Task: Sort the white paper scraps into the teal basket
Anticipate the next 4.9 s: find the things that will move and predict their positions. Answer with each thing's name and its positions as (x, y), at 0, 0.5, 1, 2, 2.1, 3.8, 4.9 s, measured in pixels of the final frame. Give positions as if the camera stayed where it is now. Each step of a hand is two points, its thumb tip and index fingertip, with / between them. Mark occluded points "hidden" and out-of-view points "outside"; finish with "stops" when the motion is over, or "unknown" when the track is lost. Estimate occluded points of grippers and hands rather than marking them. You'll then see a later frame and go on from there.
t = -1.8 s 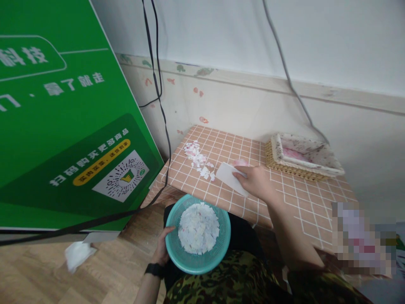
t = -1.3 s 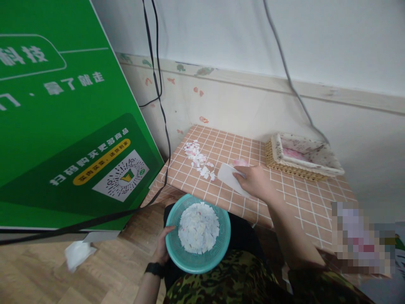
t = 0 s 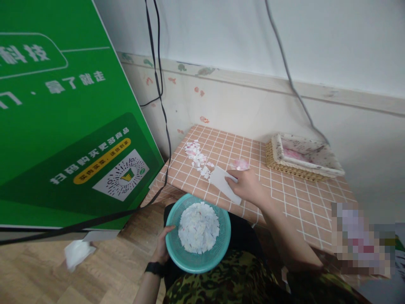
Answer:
white plastic scraper card: (225, 184) (225, 185) (232, 188) (226, 171) (225, 175) (221, 170) (231, 169)
right hand: (230, 177)/(230, 183) (230, 180)/(226, 180) (238, 185)/(235, 180) (232, 168)/(228, 168) (231, 170)/(227, 169) (230, 166)/(228, 170) (238, 164)/(236, 168)

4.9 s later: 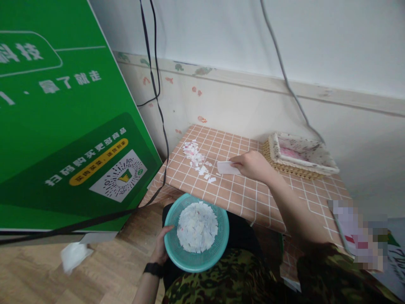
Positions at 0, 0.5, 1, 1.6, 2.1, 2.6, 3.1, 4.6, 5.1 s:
teal plastic basket: hidden (197, 233) (196, 233) (197, 234) (198, 233) (198, 234) (199, 233) (205, 238) (209, 240)
white plastic scraper card: (229, 168) (229, 168) (229, 175) (234, 198) (245, 173) (228, 167) (221, 169) (225, 166) (230, 173)
right hand: (236, 163)/(234, 167) (236, 165)/(231, 165) (238, 171)/(235, 174) (242, 191)/(238, 185) (250, 167)/(249, 163) (231, 161)/(228, 160) (224, 162)/(221, 162) (229, 161)/(224, 161) (232, 168)/(227, 166)

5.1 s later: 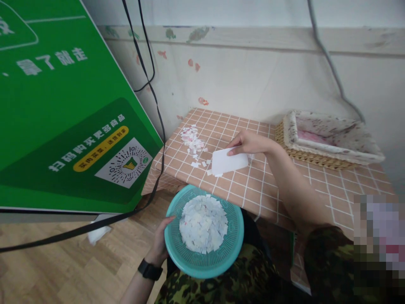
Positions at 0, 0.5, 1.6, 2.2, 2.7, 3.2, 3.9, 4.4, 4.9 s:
white plastic scraper card: (230, 160) (238, 159) (225, 176) (220, 175) (221, 174) (219, 174) (224, 190) (223, 175) (220, 177)
right hand: (232, 154)/(227, 153) (237, 153)/(231, 151) (238, 185)/(233, 179) (235, 183)/(226, 176) (237, 184)/(230, 176) (233, 180)/(228, 177) (232, 202)/(228, 190) (232, 178)/(229, 175) (228, 171)/(230, 178)

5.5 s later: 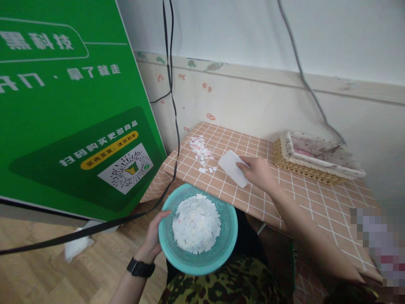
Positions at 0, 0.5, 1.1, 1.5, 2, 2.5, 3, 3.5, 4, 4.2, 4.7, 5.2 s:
teal plastic basket: (198, 229) (193, 223) (193, 223) (193, 223) (193, 223) (193, 223) (194, 223) (204, 230) (209, 234) stops
white plastic scraper card: (234, 168) (219, 169) (218, 166) (211, 163) (211, 170) (208, 180) (203, 186) (222, 156) (224, 156) (224, 155) (222, 155) (225, 154)
small bunch of white paper scraps: (208, 170) (208, 170) (208, 170) (208, 170) (205, 177) (200, 183) (196, 194) hidden hidden hidden hidden hidden
left hand: (172, 213)/(173, 214) (168, 208)/(168, 207) (168, 207)/(169, 208) (168, 207)/(169, 207) (168, 208)/(169, 207) (168, 208)/(168, 208) (168, 208)/(169, 208) (179, 214)/(182, 216) (184, 217)/(189, 219) stops
right hand: (241, 163)/(237, 162) (225, 165)/(224, 168) (223, 163)/(224, 167) (219, 163)/(218, 166) (219, 167)/(213, 165) (218, 182)/(214, 178) (216, 194)/(208, 187) (230, 155)/(227, 153) (232, 153)/(227, 152) (232, 152)/(228, 151) (229, 152)/(224, 151) (232, 150)/(228, 151)

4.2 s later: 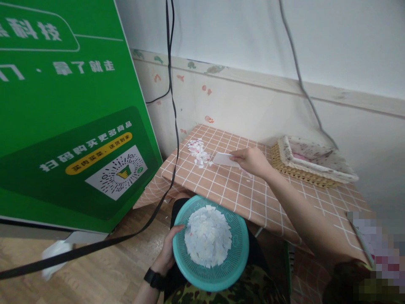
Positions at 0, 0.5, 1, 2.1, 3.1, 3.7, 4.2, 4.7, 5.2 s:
teal plastic basket: (210, 243) (210, 243) (211, 242) (226, 249) (231, 251) (230, 249) (227, 247) (206, 236) (200, 236)
white plastic scraper card: (226, 160) (224, 160) (226, 158) (226, 172) (225, 175) (226, 162) (227, 170) (220, 201) (218, 168)
left hand: (184, 226)/(188, 228) (183, 225)/(189, 228) (183, 225)/(188, 227) (198, 229)/(206, 231) (202, 229)/(211, 229) (202, 228)/(211, 228) (200, 227)/(206, 228) (179, 220)/(181, 222) (174, 217)/(176, 219)
right hand: (234, 157)/(229, 155) (231, 156)/(226, 155) (234, 154)/(230, 155) (235, 177)/(231, 174) (236, 181)/(229, 177) (235, 165)/(233, 165) (237, 173)/(237, 176) (234, 208)/(229, 206) (231, 174)/(225, 171)

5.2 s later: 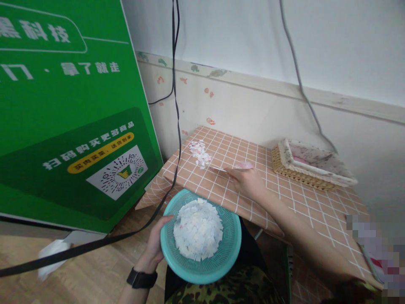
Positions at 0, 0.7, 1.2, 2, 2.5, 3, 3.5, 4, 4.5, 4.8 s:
white plastic scraper card: (219, 169) (217, 163) (211, 160) (220, 168) (214, 165) (220, 172) (216, 193) (209, 162) (215, 171) (216, 174)
right hand: (232, 175)/(226, 172) (227, 165)/(222, 163) (221, 160)/(215, 158) (230, 165)/(224, 166) (224, 164)/(216, 163) (231, 169)/(224, 169) (226, 200)/(219, 192) (217, 166)/(212, 165) (224, 173)/(219, 171) (226, 177)/(220, 175)

